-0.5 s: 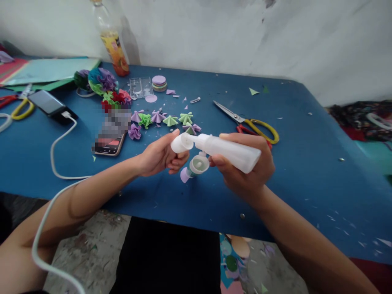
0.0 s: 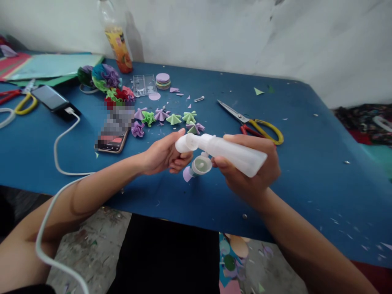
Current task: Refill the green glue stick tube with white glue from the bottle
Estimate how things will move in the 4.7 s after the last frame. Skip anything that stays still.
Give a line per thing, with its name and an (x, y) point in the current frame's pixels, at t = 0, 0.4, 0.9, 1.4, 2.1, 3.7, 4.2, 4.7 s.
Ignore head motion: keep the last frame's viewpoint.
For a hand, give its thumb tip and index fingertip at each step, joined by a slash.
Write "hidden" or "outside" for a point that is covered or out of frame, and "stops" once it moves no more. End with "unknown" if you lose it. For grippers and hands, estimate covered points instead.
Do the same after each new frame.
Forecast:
translucent white glue bottle: (235, 154) (233, 160) (229, 167) (219, 146) (203, 143) (207, 142) stops
small white cap: (186, 144) (185, 145) (182, 146) (186, 140) (179, 149) stops
left hand: (187, 125)/(180, 156) (189, 127)/(177, 157) (188, 130)/(172, 157) (188, 129)/(187, 144) (180, 155)/(183, 143) unknown
right hand: (212, 159)/(223, 140) (208, 163)/(217, 142) (208, 174)/(217, 151) (207, 151)/(211, 133) (192, 145)/(198, 141) (198, 144)/(201, 139) stops

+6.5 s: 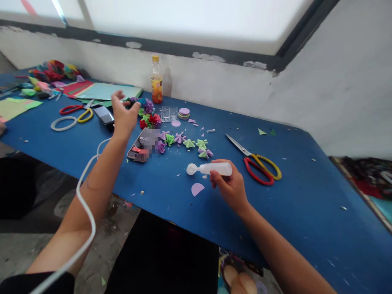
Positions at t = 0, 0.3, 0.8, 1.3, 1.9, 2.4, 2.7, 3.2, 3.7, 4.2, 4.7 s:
translucent white glue bottle: (217, 169) (219, 167) (223, 172) (224, 173) (226, 176) (227, 177) (227, 177) (228, 179) (227, 179) (223, 181) (217, 183)
small white cap: (191, 169) (192, 169) (195, 164) (196, 159) (198, 162) (198, 162) (199, 163) (201, 162) (201, 162) (199, 165) (196, 167)
right hand: (210, 168)/(211, 163) (212, 166)/(213, 163) (213, 171)/(218, 165) (213, 175)/(223, 168) (214, 173)/(226, 172) (216, 174)/(226, 173) (215, 175)/(225, 173) (216, 176)/(225, 172) (214, 177)/(224, 175) (210, 179)/(220, 175) (206, 182)/(212, 179)

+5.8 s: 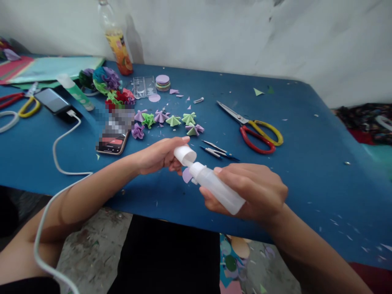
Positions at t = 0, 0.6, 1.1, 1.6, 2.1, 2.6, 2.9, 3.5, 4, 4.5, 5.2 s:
translucent white glue bottle: (217, 187) (232, 180) (233, 173) (227, 161) (220, 157) (217, 155) (219, 149) (218, 153) (227, 150) (228, 154) (239, 151)
small white cap: (185, 155) (191, 151) (187, 147) (185, 142) (184, 139) (185, 141) (186, 140) (185, 137) (187, 139) (189, 138) (189, 135)
left hand: (190, 137)/(187, 159) (191, 139)/(196, 150) (187, 133)/(192, 146) (183, 128)/(190, 141) (181, 127)/(188, 136) (182, 129)/(189, 138) (183, 129)/(189, 139) (181, 127)/(188, 136) (185, 128)/(190, 137) (187, 138)/(190, 130) (185, 136)/(188, 125)
right hand: (201, 184)/(209, 179) (214, 174)/(224, 172) (211, 171)/(218, 164) (209, 166)/(215, 152) (208, 161)/(214, 148) (206, 158)/(212, 148) (207, 156)/(215, 146) (207, 158)/(215, 147) (210, 160)/(220, 147) (215, 157)/(225, 146) (223, 155)/(233, 138)

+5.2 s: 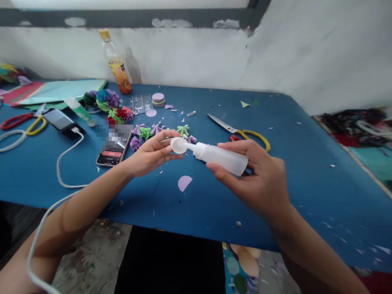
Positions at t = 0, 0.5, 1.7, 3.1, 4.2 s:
translucent white glue bottle: (221, 158) (221, 156) (220, 152) (209, 153) (214, 154)
left hand: (176, 146)/(178, 137) (175, 148)/(179, 138) (174, 144)/(182, 139) (170, 142)/(177, 138) (170, 138)/(178, 134)
right hand: (208, 162)/(216, 147) (210, 158)/(217, 146) (210, 156)/(215, 140) (198, 162)/(199, 144) (205, 157)/(205, 143)

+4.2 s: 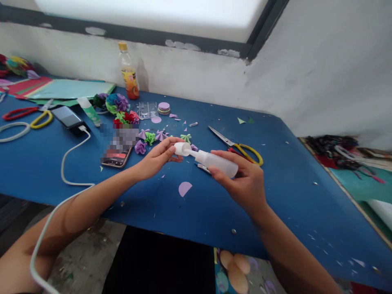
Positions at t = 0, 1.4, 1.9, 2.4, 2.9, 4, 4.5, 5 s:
translucent white glue bottle: (217, 163) (226, 164) (226, 163) (225, 165) (224, 166) (222, 169) (221, 170) (221, 175)
small white cap: (183, 149) (186, 152) (188, 153) (188, 154) (187, 154) (185, 156) stops
left hand: (178, 146)/(184, 143) (181, 152)/(186, 147) (182, 154)/(186, 148) (183, 157)/(186, 148) (184, 163)/(183, 149) (182, 164)/(180, 157) (179, 161)/(180, 159) (182, 160)/(181, 147)
right hand: (209, 166)/(209, 153) (217, 163)/(217, 153) (217, 163)/(217, 152) (216, 164)/(217, 152) (215, 166)/(217, 154) (213, 168)/(214, 156) (212, 170)/(213, 158) (212, 174)/(211, 163)

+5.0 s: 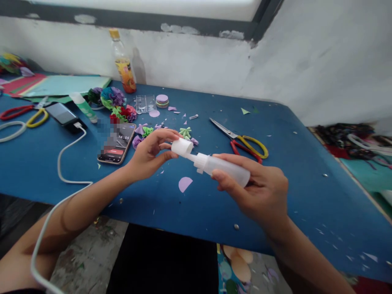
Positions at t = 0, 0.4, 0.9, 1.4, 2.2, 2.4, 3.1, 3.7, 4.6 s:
translucent white glue bottle: (222, 170) (224, 172) (224, 170) (223, 169) (221, 169) (222, 169) (219, 171) (220, 169) (225, 151)
small white cap: (182, 148) (184, 150) (186, 154) (185, 149) (181, 150) (180, 150) (178, 149) (177, 139) (179, 140)
left hand: (179, 154)/(178, 140) (180, 152)/(186, 141) (179, 150)/(191, 151) (176, 145)/(188, 148) (176, 137)/(188, 150) (176, 136)/(184, 152) (174, 133)/(181, 149) (171, 132)/(178, 134) (176, 141)/(174, 136)
right hand: (212, 169)/(211, 157) (212, 173)/(212, 157) (212, 170)/(216, 154) (213, 168)/(219, 153) (208, 171)/(214, 154) (209, 170)/(214, 153) (206, 172)/(211, 155) (210, 170)/(213, 153) (218, 154)/(223, 140)

